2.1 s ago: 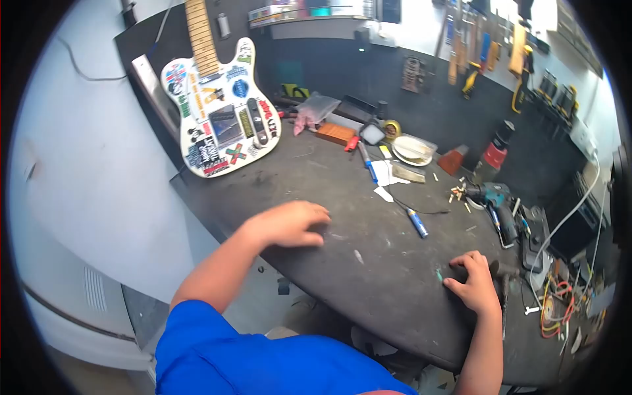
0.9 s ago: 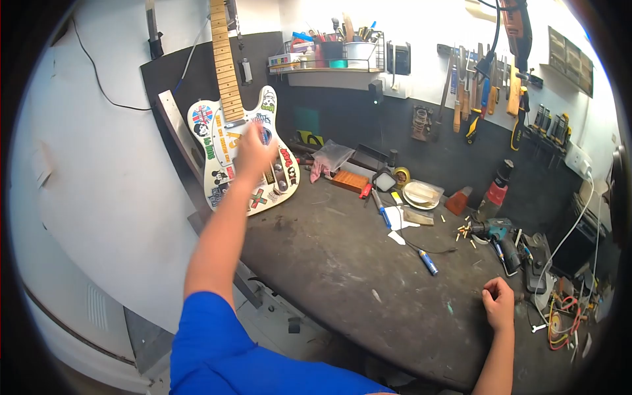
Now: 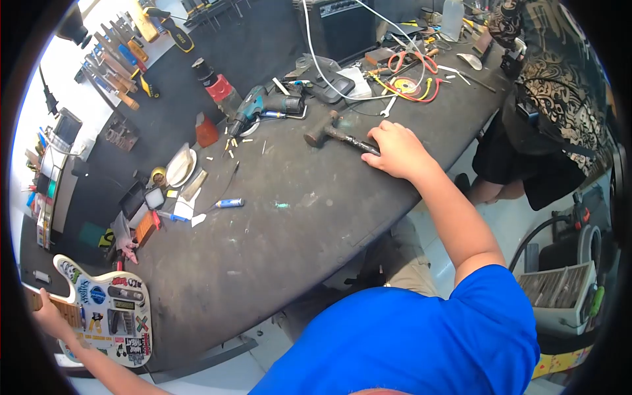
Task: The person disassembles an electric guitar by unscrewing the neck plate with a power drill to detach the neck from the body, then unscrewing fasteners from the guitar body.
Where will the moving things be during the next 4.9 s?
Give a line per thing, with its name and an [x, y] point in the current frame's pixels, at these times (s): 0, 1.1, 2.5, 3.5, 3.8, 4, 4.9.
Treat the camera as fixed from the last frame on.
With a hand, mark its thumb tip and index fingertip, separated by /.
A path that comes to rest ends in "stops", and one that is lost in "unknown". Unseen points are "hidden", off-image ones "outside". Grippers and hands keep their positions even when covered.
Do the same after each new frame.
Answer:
white sticker-covered guitar body: [107, 316] [174, 296] [311, 209] [353, 190] [353, 190] [354, 188] [312, 197]
wooden guitar neck: hidden [91, 367] [184, 300] [207, 294] stops
black-handled hammer: [341, 136] [365, 92] stops
right hand: [370, 157]/[375, 138] [335, 243]/[317, 209] [442, 113]/[396, 102] [406, 137]/[393, 119] [407, 137]/[398, 125] [407, 136]/[399, 125] [322, 91]/[321, 85]

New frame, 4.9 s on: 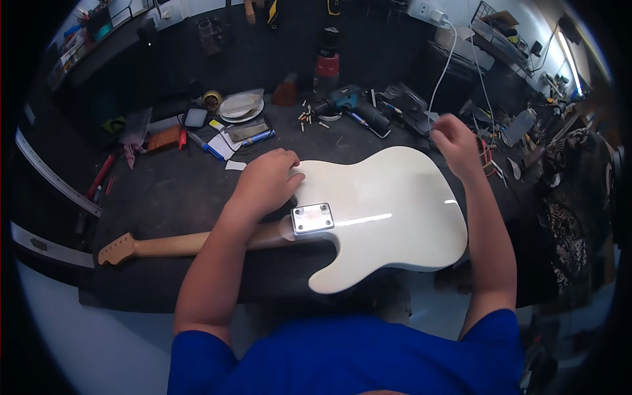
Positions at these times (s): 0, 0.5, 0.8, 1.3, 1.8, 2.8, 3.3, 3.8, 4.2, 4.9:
white sticker-covered guitar body: [380, 212] [361, 211] [385, 220] stops
teal cordless drill: [346, 101] [344, 96] [370, 62] [333, 85] [336, 125] [341, 135] [347, 129] [344, 128] stops
left hand: [301, 178]/[295, 167] [294, 173]/[288, 167] [286, 126]/[272, 102] [297, 159]/[306, 141] [331, 190]/[335, 177] [337, 196]/[338, 181] [330, 197]/[336, 180] stops
right hand: [434, 135]/[434, 129] [355, 110]/[369, 87] [372, 88]/[380, 57] [339, 96]/[340, 54] [372, 132]/[364, 67] [378, 143]/[389, 101] [380, 139]/[393, 97] [373, 137]/[392, 96] [380, 135]/[390, 96] [384, 133]/[392, 89]

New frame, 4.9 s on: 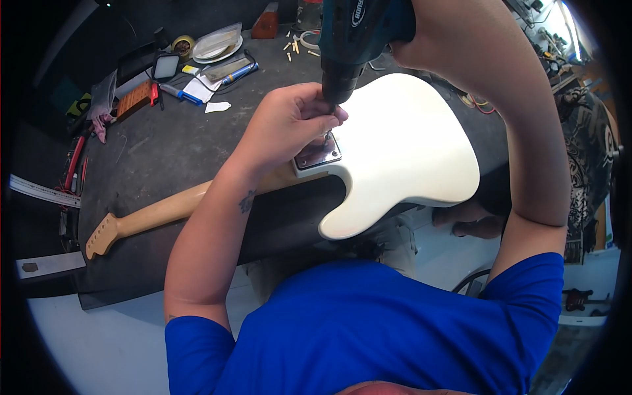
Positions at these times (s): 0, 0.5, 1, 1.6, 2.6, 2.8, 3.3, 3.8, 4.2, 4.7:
teal cordless drill: [358, 28] [362, 25] [375, 52] [373, 63] [372, 54] [373, 51] [377, 45] [382, 40] [368, 32] [305, 37]
left hand: [335, 117]/[341, 105] [337, 115]/[341, 102] [344, 144]/[353, 126] [343, 143]/[352, 125] [342, 143]/[351, 127] [342, 143]/[352, 126] [342, 143]/[351, 127] [343, 142]/[352, 125] [337, 130]/[344, 111] [298, 137]/[305, 123]
right hand: [414, 36]/outside [420, 38]/outside [416, 71]/outside [420, 75]/[432, 16] [429, 64]/[438, 11] [431, 63]/[439, 9] [433, 58]/[443, 2] [438, 55]/outside [428, 46]/outside [347, 38]/outside

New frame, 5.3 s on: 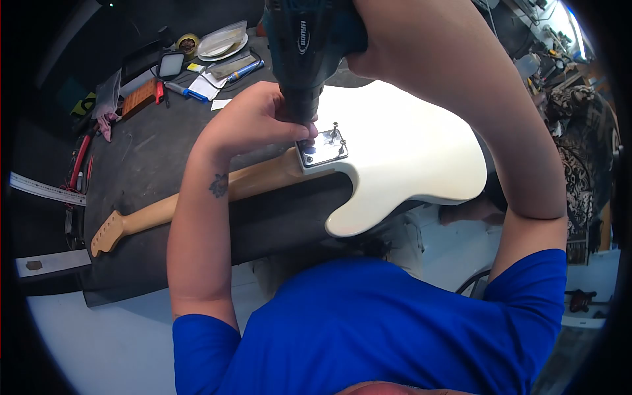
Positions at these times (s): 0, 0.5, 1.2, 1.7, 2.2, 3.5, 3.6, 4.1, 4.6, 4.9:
teal cordless drill: [308, 39] [311, 35] [310, 30] [297, 28] [300, 26] [319, 61] [316, 61] [315, 55] [313, 51] [317, 48]
left hand: [310, 133]/[314, 119] [309, 135]/[313, 122] [302, 133]/[312, 119] [302, 130]/[312, 115] [295, 128]/[310, 112] [305, 155]/[315, 135] [308, 154]/[318, 135] stops
right hand: [370, 38]/outside [365, 45]/outside [359, 38]/outside [357, 35]/outside [357, 19]/outside [376, 63]/outside [378, 67]/outside [379, 69]/outside [372, 52]/outside [373, 47]/outside

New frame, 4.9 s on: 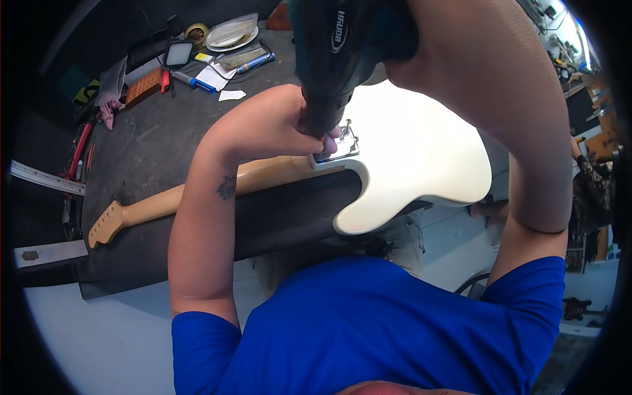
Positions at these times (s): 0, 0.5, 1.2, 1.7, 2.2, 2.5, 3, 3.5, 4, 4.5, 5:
white sticker-covered guitar body: [412, 148] [412, 148] [412, 148] [412, 148] [412, 148] [412, 148] [415, 132] [414, 137] [419, 132] [495, 70] [517, 83]
wooden guitar neck: [172, 200] [172, 200] [172, 200] [172, 200] [172, 200] [172, 200] [181, 197] [184, 196] [197, 192] [207, 188] [212, 187]
teal cordless drill: [344, 41] [346, 35] [351, 27] outside [333, 13] [328, 30] stops
left hand: [326, 147]/[332, 133] [325, 145]/[334, 132] [324, 146]/[333, 132] [323, 148]/[324, 132] [313, 132]/[320, 118] [293, 91]/[294, 87] [300, 176]/[286, 152] [302, 177]/[292, 145] [320, 173]/[308, 137] [321, 178]/[307, 138] [320, 179]/[313, 137]
right hand: [402, 45]/outside [403, 43]/outside [399, 40]/outside [409, 7]/outside [329, 25]/[332, 22] [327, 33]/[335, 30] [361, 237]/[350, 204] [361, 228]/[355, 208] [370, 225]/[363, 202] [515, 158]/[524, 104] [578, 102]/[584, 98]

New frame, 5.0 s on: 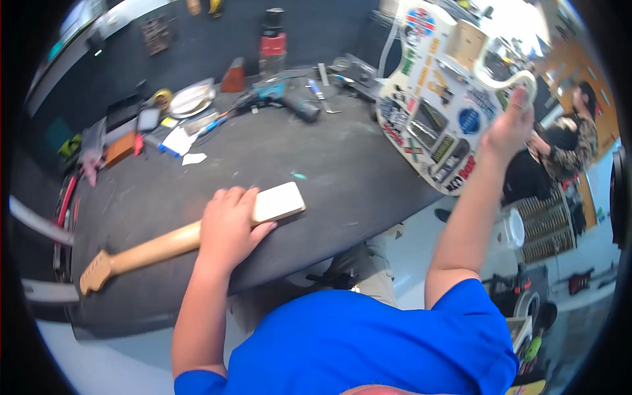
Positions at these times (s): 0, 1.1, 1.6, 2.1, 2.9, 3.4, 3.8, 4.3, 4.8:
white sticker-covered guitar body: [444, 99] [53, 147] [59, 157] hidden [44, 302] [197, 216] [295, 215] [289, 217] [286, 216]
wooden guitar neck: [183, 240] [176, 244] [176, 244] [181, 241] [183, 158] [188, 156] stops
left hand: [269, 226]/[258, 192] [29, 165]/[26, 160] [33, 165]/[32, 166] unknown
right hand: [510, 93]/[517, 85] [266, 146]/[265, 118] [337, 161]/[340, 160] [240, 237]/[236, 211] [230, 151]/[225, 131] [312, 172]/[289, 163] [362, 152]/[351, 164] [352, 155]/[362, 166] [336, 115]/[336, 115]

